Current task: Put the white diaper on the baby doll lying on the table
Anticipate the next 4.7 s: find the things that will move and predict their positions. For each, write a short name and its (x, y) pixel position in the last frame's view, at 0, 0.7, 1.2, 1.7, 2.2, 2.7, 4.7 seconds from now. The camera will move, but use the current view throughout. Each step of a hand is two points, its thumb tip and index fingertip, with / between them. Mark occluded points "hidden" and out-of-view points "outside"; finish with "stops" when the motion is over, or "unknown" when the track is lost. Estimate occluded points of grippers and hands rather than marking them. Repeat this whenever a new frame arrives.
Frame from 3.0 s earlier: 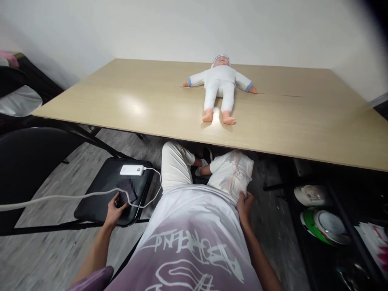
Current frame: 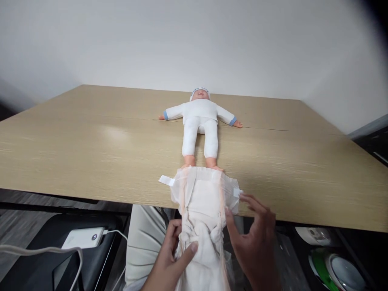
white diaper: (203, 226) (203, 230) (204, 229) (202, 233) (198, 212) (201, 210) (198, 145)
left hand: (196, 239)/(190, 228) (195, 241)/(188, 231) (196, 243)/(188, 235) (196, 246)/(189, 234) (164, 209)/(171, 198) (196, 160)/(215, 163) (190, 147)/(199, 132)
right hand: (229, 209)/(240, 198) (245, 197)/(245, 196) (244, 194)/(256, 199) (222, 206)/(224, 188) (188, 208)/(185, 180) (188, 207)/(184, 180) (220, 139)/(215, 136)

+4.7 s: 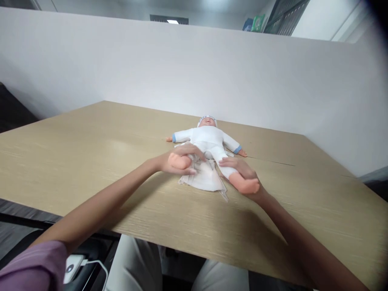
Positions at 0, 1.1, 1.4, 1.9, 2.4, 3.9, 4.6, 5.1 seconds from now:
white diaper: (203, 173) (203, 173) (203, 173) (205, 170) (207, 148) (201, 168) (199, 164) (201, 161)
baby doll in white outfit: (207, 145) (206, 147) (206, 147) (202, 163) stops
left hand: (197, 178)/(207, 163) (178, 175)/(197, 173) (188, 187)/(196, 174) (192, 181)/(195, 175) (198, 133)/(200, 137) (227, 167)/(223, 154) (220, 167)/(226, 143) (190, 148)/(192, 143)
right hand: (227, 170)/(222, 165) (231, 184)/(219, 180) (231, 181)/(220, 175) (220, 183)/(211, 173) (220, 141)/(215, 143) (229, 171)/(236, 175) (213, 150)/(216, 155) (215, 161)/(211, 149)

